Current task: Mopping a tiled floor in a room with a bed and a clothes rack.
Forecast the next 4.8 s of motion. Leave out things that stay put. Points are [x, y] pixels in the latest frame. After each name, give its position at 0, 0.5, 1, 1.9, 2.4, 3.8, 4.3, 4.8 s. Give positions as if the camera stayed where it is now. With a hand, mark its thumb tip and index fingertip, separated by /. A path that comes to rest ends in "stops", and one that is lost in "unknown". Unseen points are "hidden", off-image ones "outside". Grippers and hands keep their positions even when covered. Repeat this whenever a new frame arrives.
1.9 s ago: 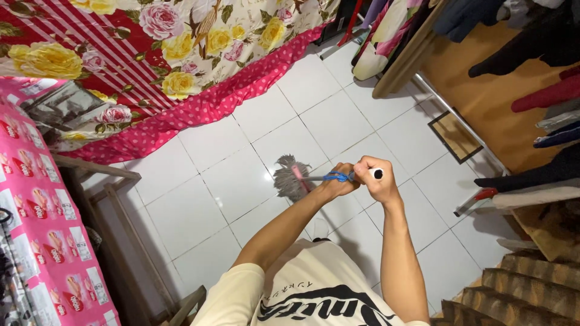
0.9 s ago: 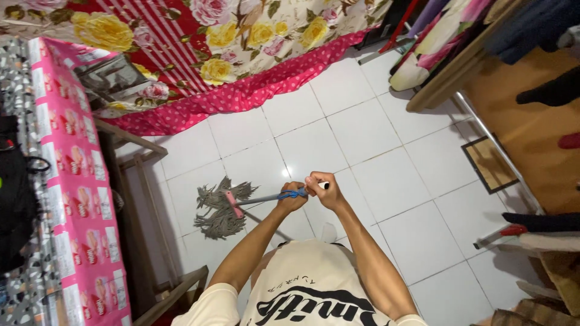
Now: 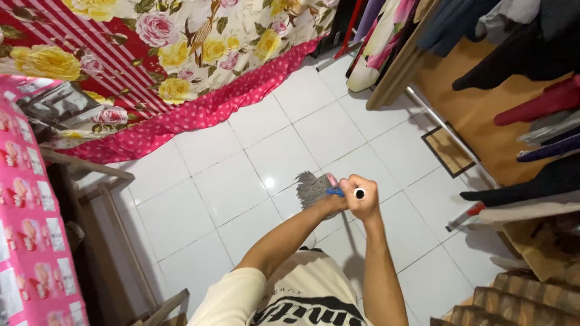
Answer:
string mop with gray and blue handle: [332, 190] [260, 219] [204, 247] [311, 230] [308, 229] [244, 266] [340, 251] [334, 260]
left hand: [360, 196]/[359, 194] [305, 222]/[304, 220] [254, 235]/[254, 237] [346, 230]/[344, 225] [351, 238]/[348, 234] [289, 244]/[291, 247] [364, 247]/[363, 236] [371, 258]/[369, 254]
right hand: [343, 180]/[351, 193] [298, 211]/[307, 224] [252, 225]/[260, 237] [326, 225]/[332, 239] [348, 229]/[352, 242] [287, 234]/[294, 250] [354, 248]/[361, 262] [368, 254]/[372, 270]

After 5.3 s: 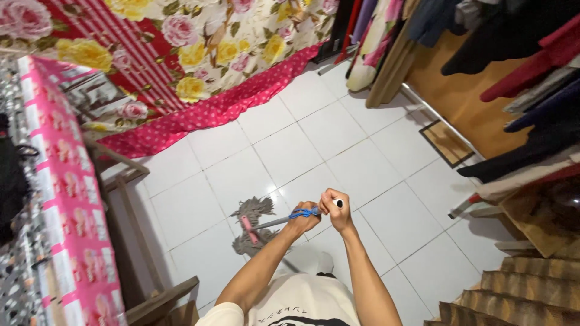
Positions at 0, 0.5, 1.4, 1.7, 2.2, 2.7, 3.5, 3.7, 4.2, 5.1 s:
string mop with gray and blue handle: [277, 221] [248, 237] [340, 214] [321, 221] [255, 245] [255, 250] [388, 255] [384, 255] [312, 266] [253, 280]
left hand: [317, 211]/[322, 212] [292, 225]/[289, 224] [370, 226]/[368, 222] [361, 228]/[360, 227] [300, 244]/[300, 244] [299, 242]/[295, 246] [418, 257]/[416, 253] [419, 260]/[411, 259] [355, 268]/[353, 268] [300, 281]/[298, 277]
right hand: [323, 194]/[327, 207] [295, 209]/[302, 221] [354, 211]/[355, 220] [362, 214]/[365, 227] [309, 231]/[312, 243] [302, 234]/[307, 247] [410, 252]/[414, 263] [422, 256]/[426, 270] [370, 262]/[373, 275] [305, 278]/[307, 294]

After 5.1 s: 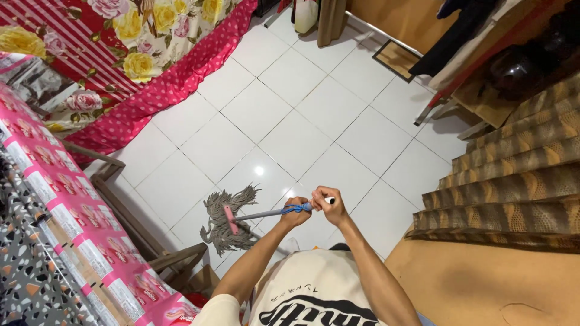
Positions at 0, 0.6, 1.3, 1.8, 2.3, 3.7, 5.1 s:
string mop with gray and blue handle: [265, 214] [393, 205] [431, 200] [328, 192] [306, 189] [448, 180] [377, 152]
left hand: [310, 206]/[307, 204] [422, 207]/[417, 205] [462, 218]/[453, 216] [366, 198]/[364, 197] [344, 192]/[341, 192] [471, 201]/[462, 199] [407, 158]/[404, 161]
right hand: [313, 191]/[319, 205] [435, 187]/[439, 201] [473, 200]/[471, 210] [385, 185]/[386, 194] [364, 176]/[366, 186] [498, 178]/[494, 189] [435, 128]/[437, 142]

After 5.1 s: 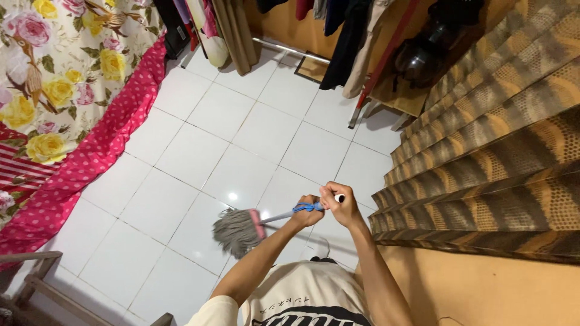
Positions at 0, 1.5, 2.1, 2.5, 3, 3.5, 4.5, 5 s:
string mop with gray and blue handle: [281, 216] [281, 196] [220, 212] [243, 199] [337, 166] [377, 146] [272, 177] [308, 166]
left hand: [322, 206]/[322, 208] [325, 194]/[325, 195] [270, 203]/[270, 206] [286, 189]/[285, 190] [365, 163]/[365, 163] [398, 159]/[396, 157] [310, 172]/[310, 171] [344, 163]/[344, 165]
right hand: [321, 189]/[327, 202] [336, 172]/[341, 185] [273, 183]/[278, 195] [287, 166]/[294, 177] [364, 134]/[370, 147] [391, 132]/[393, 139] [316, 146]/[321, 159] [351, 133]/[355, 150]

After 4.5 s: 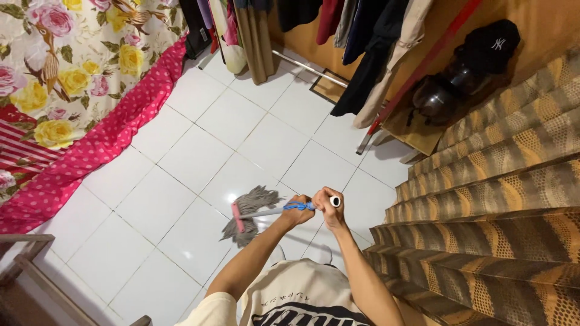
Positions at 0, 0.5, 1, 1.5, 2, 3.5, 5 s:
string mop with gray and blue handle: [270, 212] [309, 207] [370, 196] [333, 200] [247, 204] [378, 159] [244, 194]
left hand: [311, 207]/[312, 205] [348, 205]/[348, 205] [391, 208]/[392, 208] [372, 203]/[372, 200] [295, 201]/[296, 201] [402, 170]/[397, 170] [286, 182]/[283, 180]
right hand: [320, 189]/[324, 203] [360, 186]/[363, 203] [387, 186]/[393, 201] [387, 185]/[389, 202] [299, 182]/[303, 199] [397, 144]/[398, 155] [282, 160]/[290, 172]

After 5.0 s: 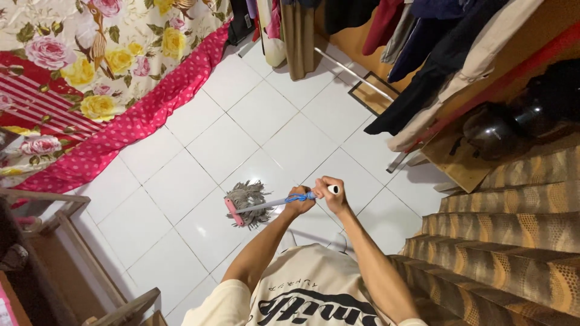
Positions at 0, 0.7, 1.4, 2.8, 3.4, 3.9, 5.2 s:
string mop with gray and blue handle: [269, 204] [368, 185] [333, 191] [247, 190] [330, 139] [347, 130] [269, 152]
left hand: [313, 196]/[310, 193] [398, 190]/[393, 188] [379, 196]/[377, 192] [294, 181]/[293, 183] [365, 141]/[360, 142] [379, 142]/[376, 139] [311, 145]/[308, 146]
right hand: [317, 179]/[323, 193] [396, 176]/[395, 189] [391, 181]/[394, 196] [295, 158]/[301, 170] [354, 115]/[358, 129] [362, 116]/[366, 125] [303, 124]/[310, 137]

